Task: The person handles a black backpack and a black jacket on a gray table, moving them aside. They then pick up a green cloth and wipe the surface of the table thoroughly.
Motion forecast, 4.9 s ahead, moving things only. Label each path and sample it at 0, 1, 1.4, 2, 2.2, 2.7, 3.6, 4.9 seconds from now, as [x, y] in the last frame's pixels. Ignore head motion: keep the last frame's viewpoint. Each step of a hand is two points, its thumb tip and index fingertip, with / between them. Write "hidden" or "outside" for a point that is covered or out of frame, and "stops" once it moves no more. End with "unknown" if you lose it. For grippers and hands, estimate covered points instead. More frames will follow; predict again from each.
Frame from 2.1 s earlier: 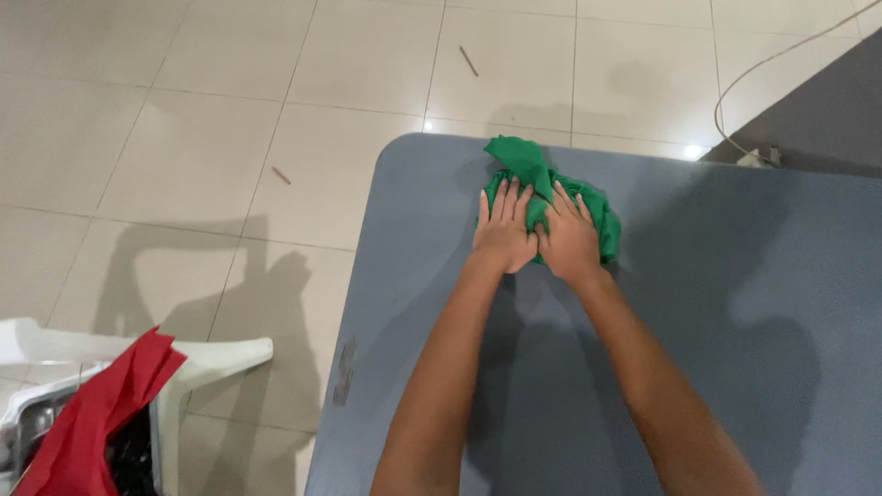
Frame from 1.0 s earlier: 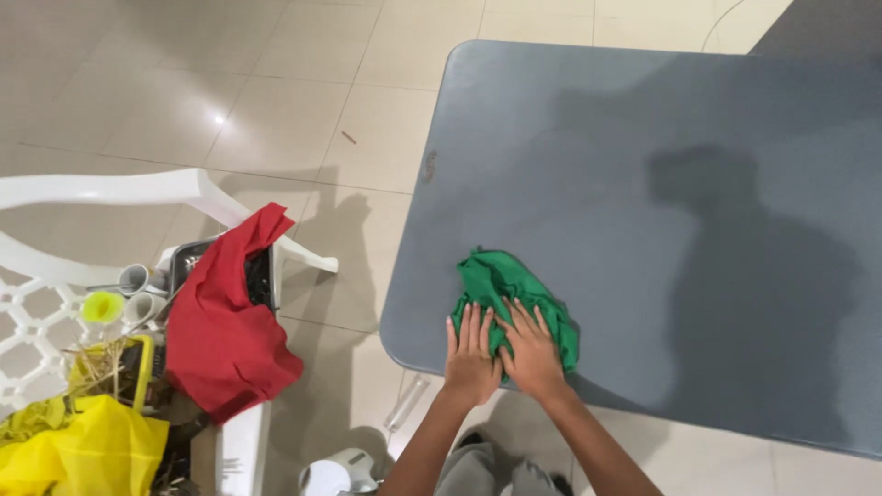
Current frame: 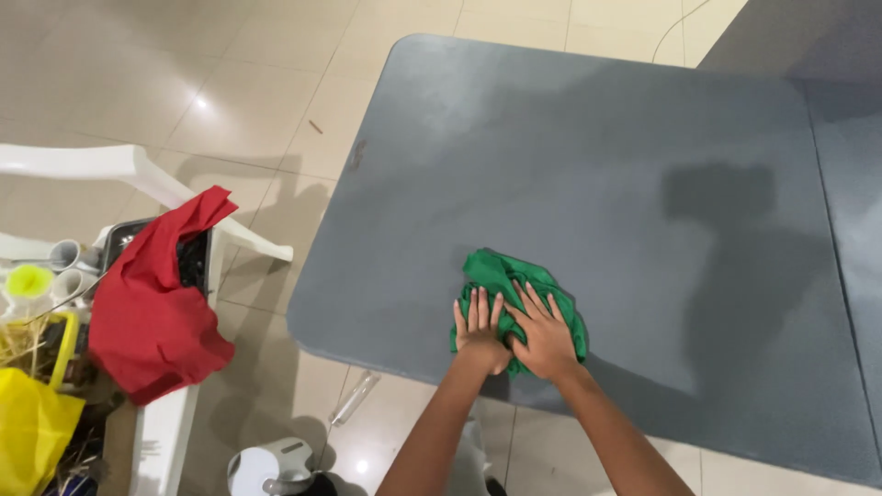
green cloth: [518, 306] [538, 163] [544, 101] [565, 90] [566, 108] [562, 186] [524, 338] [874, 445]
left hand: [507, 349]/[496, 294] [531, 200]/[515, 155] [543, 136]/[523, 89] [553, 120]/[550, 74] [557, 140]/[550, 98] [553, 221]/[543, 179] [520, 389]/[506, 340] [852, 481]/[849, 416]
right hand: [511, 336]/[503, 297] [532, 180]/[522, 149] [537, 113]/[532, 85] [561, 102]/[560, 76] [559, 127]/[558, 99] [550, 210]/[552, 180] [514, 373]/[512, 335] [852, 479]/[871, 441]

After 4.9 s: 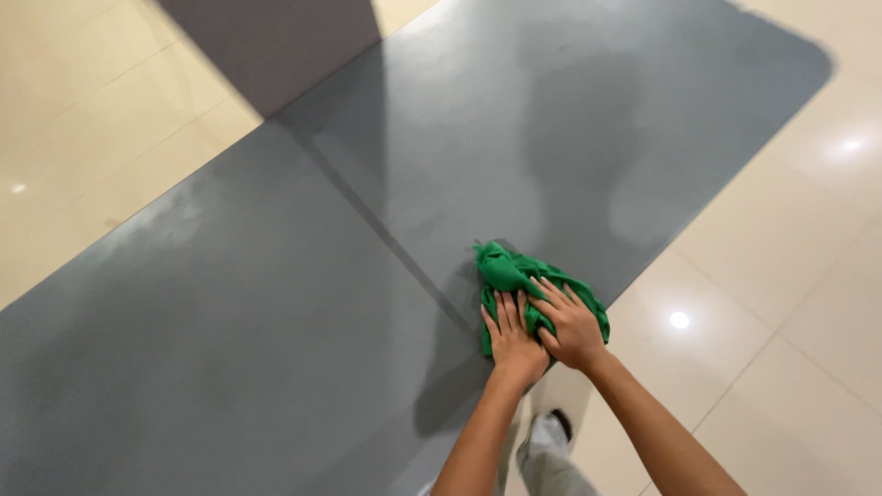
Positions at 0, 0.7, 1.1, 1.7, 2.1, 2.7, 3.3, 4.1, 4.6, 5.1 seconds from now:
green cloth: [537, 298] [611, 216] [626, 183] [657, 154] [670, 126] [680, 74] [664, 26] outside [640, 7] [670, 60]
left hand: [548, 329]/[519, 288] [608, 248]/[598, 209] [621, 220]/[615, 180] [654, 185]/[637, 150] [674, 155]/[647, 120] [688, 100]/[653, 73] [675, 47]/[643, 24] [626, 5]/outside [645, 33]/[617, 11] [681, 89]/[652, 70]
right hand: [542, 333]/[531, 300] [611, 236]/[611, 208] [628, 205]/[627, 180] [658, 177]/[654, 150] [674, 144]/[663, 120] [686, 85]/[671, 65] [671, 34]/[654, 17] outside [647, 19]/outside [686, 79]/[666, 55]

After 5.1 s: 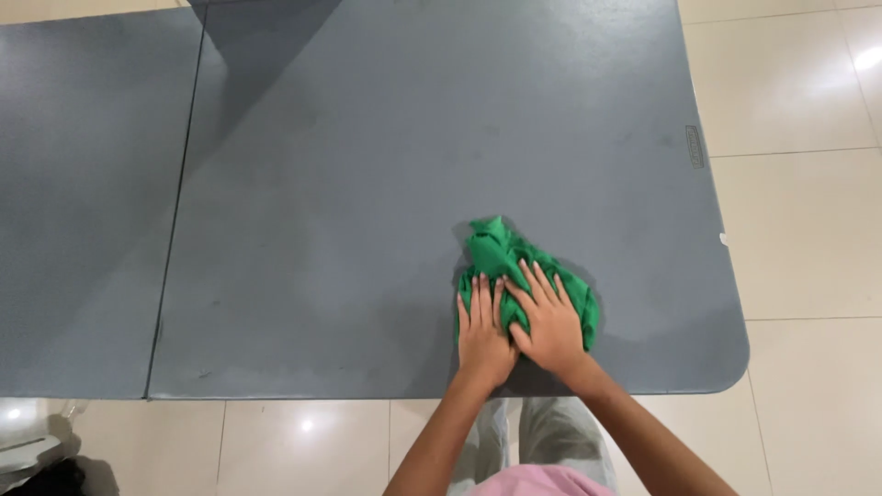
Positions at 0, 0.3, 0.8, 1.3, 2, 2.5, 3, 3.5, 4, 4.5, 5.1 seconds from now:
green cloth: [522, 285] [512, 311] [511, 282] [509, 214] [508, 104] [483, 204] [473, 326] [435, 355] [406, 286] [374, 146] [364, 134]
left hand: [521, 326]/[496, 280] [510, 352]/[485, 305] [507, 317]/[480, 273] [503, 250]/[482, 201] [500, 138]/[480, 90] [477, 243]/[455, 198] [472, 360]/[447, 316] [437, 384]/[407, 344] [408, 313]/[381, 272] [378, 182]/[352, 139] [370, 164]/[346, 121]
right hand: [511, 326]/[508, 279] [501, 353]/[496, 305] [497, 319]/[491, 274] [494, 239]/[494, 194] [493, 121]/[492, 80] [469, 235]/[465, 192] [459, 359]/[455, 314] [422, 390]/[410, 347] [392, 311]/[382, 269] [358, 163]/[345, 125] [348, 149]/[337, 113]

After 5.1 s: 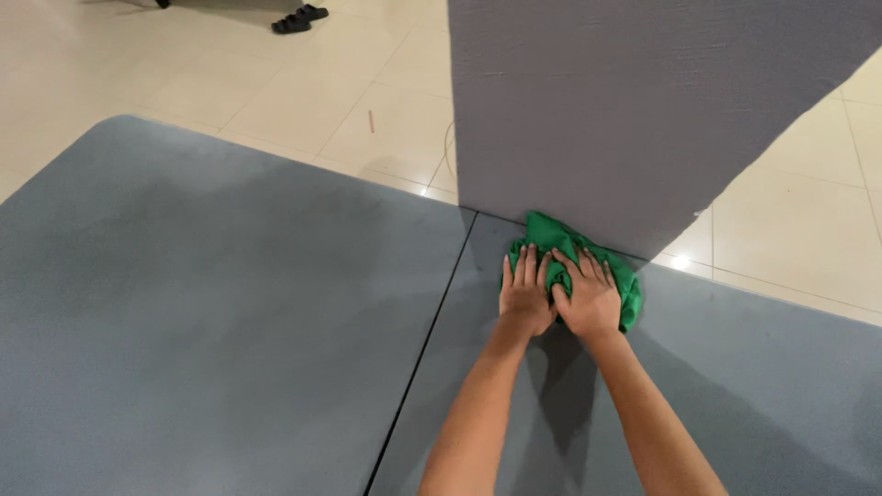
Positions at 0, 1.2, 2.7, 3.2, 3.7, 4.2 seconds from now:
green cloth: [569, 271] outside [418, 464] [431, 320] [429, 240] [410, 281]
left hand: [559, 298]/[545, 250] outside [407, 495]/[389, 436] [422, 350]/[405, 306] [418, 264]/[404, 228] [397, 311]/[383, 271]
right hand: [554, 286]/[557, 250] outside [396, 493]/[387, 447] [414, 337]/[404, 302] [416, 249]/[406, 220] [396, 296]/[389, 261]

